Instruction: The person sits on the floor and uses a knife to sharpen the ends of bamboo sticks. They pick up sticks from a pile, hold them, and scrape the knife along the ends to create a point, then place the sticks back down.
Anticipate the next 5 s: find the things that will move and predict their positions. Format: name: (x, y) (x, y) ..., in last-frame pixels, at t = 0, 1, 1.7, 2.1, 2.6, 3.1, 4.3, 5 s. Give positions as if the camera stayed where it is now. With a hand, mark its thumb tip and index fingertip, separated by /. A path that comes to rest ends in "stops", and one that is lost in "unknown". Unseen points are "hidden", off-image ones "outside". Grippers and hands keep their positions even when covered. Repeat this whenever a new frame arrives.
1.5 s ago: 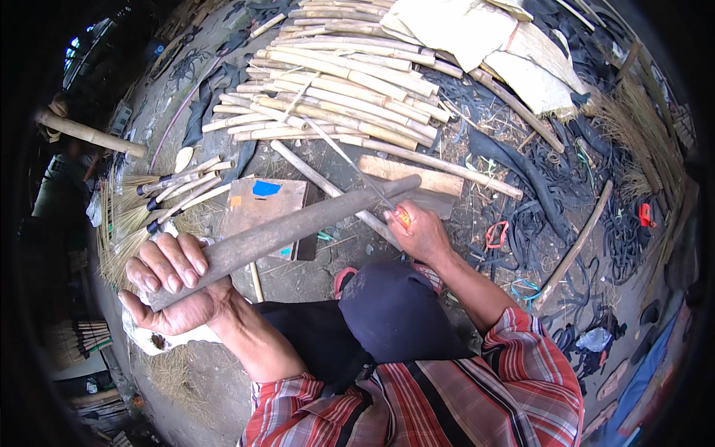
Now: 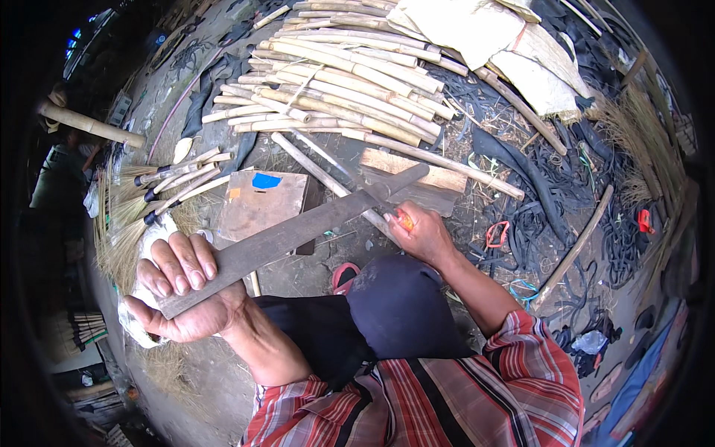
knife with orange handle: (355, 181) (381, 172) (416, 165) (430, 189) (430, 189) (430, 189) (430, 189) (423, 185)
dark gray bamboo stick: (296, 231) (319, 237) (287, 240) (201, 319) (335, 112) (564, 234) (574, 238) (574, 238)
pale gray bamboo stick: (332, 184) (332, 184) (332, 184) (332, 184) (332, 184) (332, 184) (330, 189) (279, 225)
left hand: (121, 299)/(165, 294) (131, 298)/(176, 303) (120, 286)/(153, 281) (150, 310)/(173, 263) (169, 220)/(189, 210) (216, 182)/(232, 181) (222, 185)/(233, 188) (135, 242)/(149, 230)
right hand: (395, 213)/(404, 214) (403, 212)/(414, 215) (425, 207)/(432, 207) (425, 234)/(438, 208) (435, 225)/(441, 222) (517, 281)/(521, 288) (374, 244)/(382, 229) (411, 225)/(421, 207)

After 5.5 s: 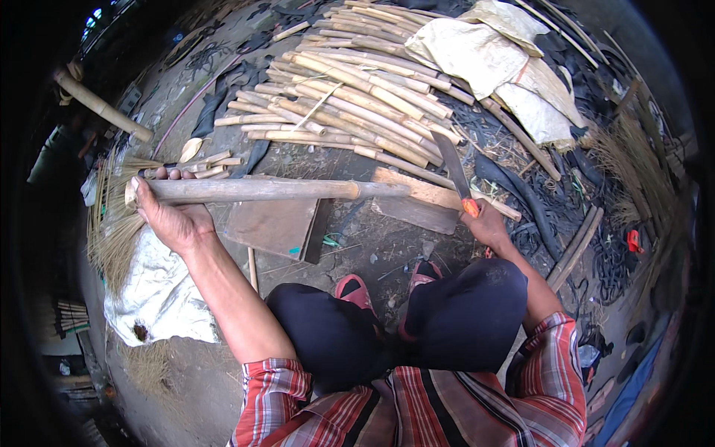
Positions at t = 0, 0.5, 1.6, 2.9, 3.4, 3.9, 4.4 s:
knife with orange handle: (458, 177) (464, 130) (358, 170) (371, 203) (379, 179) (333, 179) (328, 210)
pale gray bamboo stick: (274, 189) (331, 143) (294, 185) (250, 199) (231, 232) (230, 244) (232, 246)
left hand: (136, 180)/(148, 177) (173, 93)/(186, 96) (138, 167)/(163, 152) (105, 254)/(127, 228) (93, 299)/(107, 273) (82, 291)/(98, 261) (84, 296)/(100, 266)
right hand: (464, 214)/(471, 211) (477, 203)/(482, 204) (397, 212)/(406, 218) (373, 254)/(385, 257) (379, 243)/(390, 251) (353, 254)/(363, 251) (347, 250)/(358, 251)

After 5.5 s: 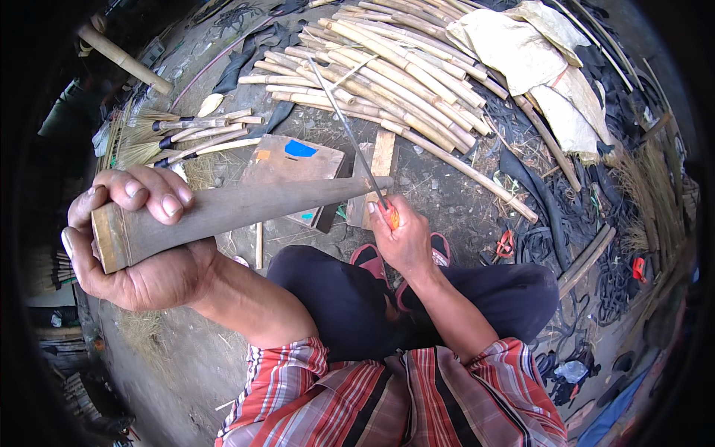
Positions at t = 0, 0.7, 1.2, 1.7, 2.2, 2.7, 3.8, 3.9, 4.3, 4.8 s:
knife with orange handle: (355, 145) (368, 168) (391, 169) (372, 153) (377, 171) (343, 181) (324, 176) (380, 174) (375, 194) (425, 185)
pale gray bamboo stick: (251, 205) (263, 204) (261, 210) (263, 218) (263, 216) (277, 193) (257, 197) (257, 197) (259, 233) (276, 206)
left hand: (73, 248)/(93, 192) (77, 237)/(121, 214) (64, 257)/(115, 255) (70, 245)/(114, 259) (78, 305)/(113, 265) (109, 176)/(160, 169) (54, 242)/(85, 241) (52, 231)/(82, 235) (69, 270)/(103, 283) (79, 283)/(93, 245)
right hand: (376, 218)/(387, 218) (379, 212)/(389, 216) (395, 214)/(402, 220) (386, 214)/(393, 223) (385, 221)/(392, 223) (379, 226)/(388, 227) (369, 225)/(377, 225) (382, 217)/(387, 220) (376, 229)/(384, 230) (421, 216)/(436, 209)

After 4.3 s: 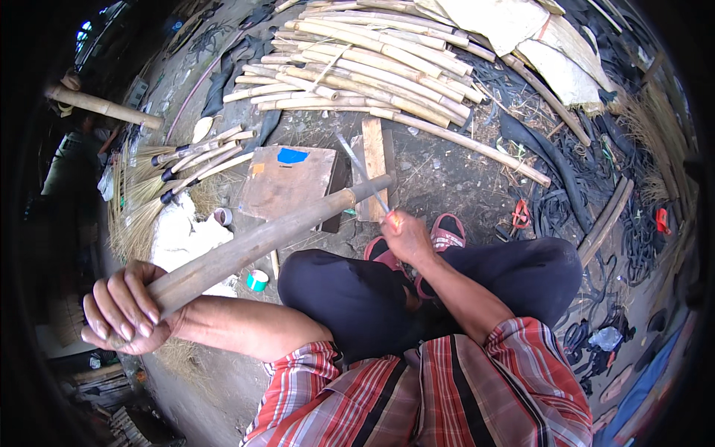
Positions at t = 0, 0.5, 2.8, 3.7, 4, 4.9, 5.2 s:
knife with orange handle: (366, 182) (422, 162) (441, 164) (487, 176) (518, 180) (514, 192) (518, 193)
pale gray bamboo stick: (257, 242) (272, 211) (587, 217) stops
long thin tan bamboo stick: (465, 141) (465, 141) (496, 113) (535, 136) stops
wooden chopping block: (373, 165) (373, 165) (373, 165) (428, 145) (467, 135) (473, 143) (477, 139)
left hand: (79, 325)/(107, 329) (91, 331)/(95, 297) (353, 116)/(342, 120) (416, 167)/(414, 141) (455, 153)/(448, 121) (458, 140)/(440, 134) (457, 140)/(442, 137)
right hand: (370, 220)/(380, 218) (421, 196)/(436, 187) (519, 177)/(518, 183) (491, 218)/(500, 215) (509, 231)/(516, 234) (503, 238)/(512, 239) (503, 238)/(513, 238)

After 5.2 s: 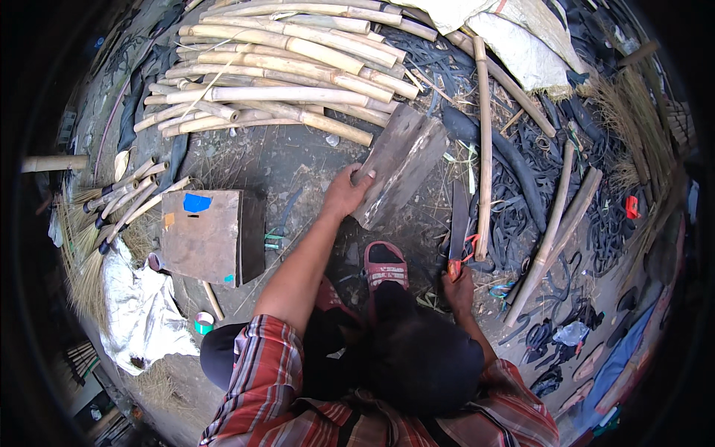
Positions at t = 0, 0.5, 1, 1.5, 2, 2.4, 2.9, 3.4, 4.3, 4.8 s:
knife with orange handle: (458, 228) (454, 225) (453, 230) (452, 232) (452, 229) (453, 239) (466, 233) (515, 264) (438, 156) (465, 103)
wooden chopping block: (400, 165) (408, 182) (408, 185) (434, 167) (411, 172) (421, 161) stops
thick pale bamboo stick: (268, 94) (268, 94) (268, 94) (268, 94) (268, 94) (228, 114) (207, 109) (209, 127) (174, 221) (161, 206)
left hand: (372, 175)/(356, 166) (392, 187)/(380, 186) (402, 191)/(388, 193) (419, 196)/(404, 171) (384, 156)/(367, 147) (253, 111)/(258, 126) (151, 98)/(174, 97) unknown
right hand: (444, 275)/(457, 271) (443, 275)/(453, 272) (440, 278)/(451, 272) (442, 279)/(451, 273) (440, 279)/(450, 271) (437, 285)/(447, 272) (464, 288)/(472, 282) (487, 302)/(490, 301) (434, 219)/(440, 219) (448, 205)/(452, 205)

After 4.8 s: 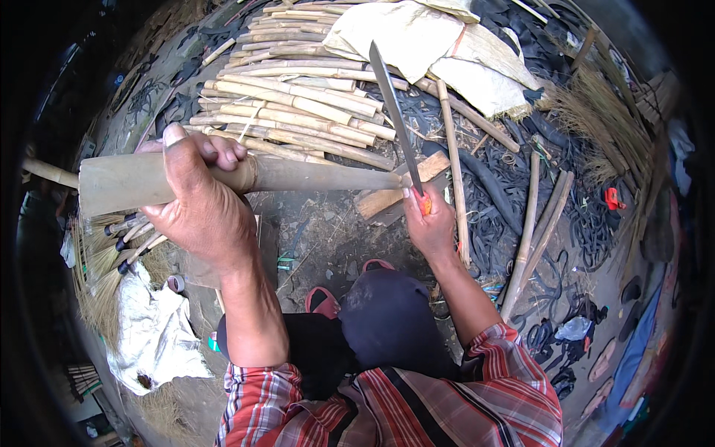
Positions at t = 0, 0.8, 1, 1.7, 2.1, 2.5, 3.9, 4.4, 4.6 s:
knife with orange handle: (402, 134) (406, 150) (414, 175) (398, 172) (415, 167) (396, 180) (394, 175) (393, 171) (415, 173)
thick pale bamboo stick: (255, 174) (280, 156) (285, 147) (280, 166) (296, 172) (290, 167) (294, 198) stops
left hand: (181, 131)/(183, 151) (219, 108)/(213, 121) (217, 101)/(214, 117) (113, 183)/(157, 160) (127, 235)/(169, 168) (119, 265)/(172, 188) (129, 233)/(178, 215) (120, 275)/(170, 208) (116, 272)/(164, 212)
right hand: (408, 199)/(414, 202) (414, 197)/(419, 203) (417, 203)/(425, 210) (406, 203)/(411, 205) (414, 203)/(420, 207) (407, 216)/(415, 217) (406, 212)/(412, 214) (412, 205)/(418, 207) (414, 207)/(419, 211)

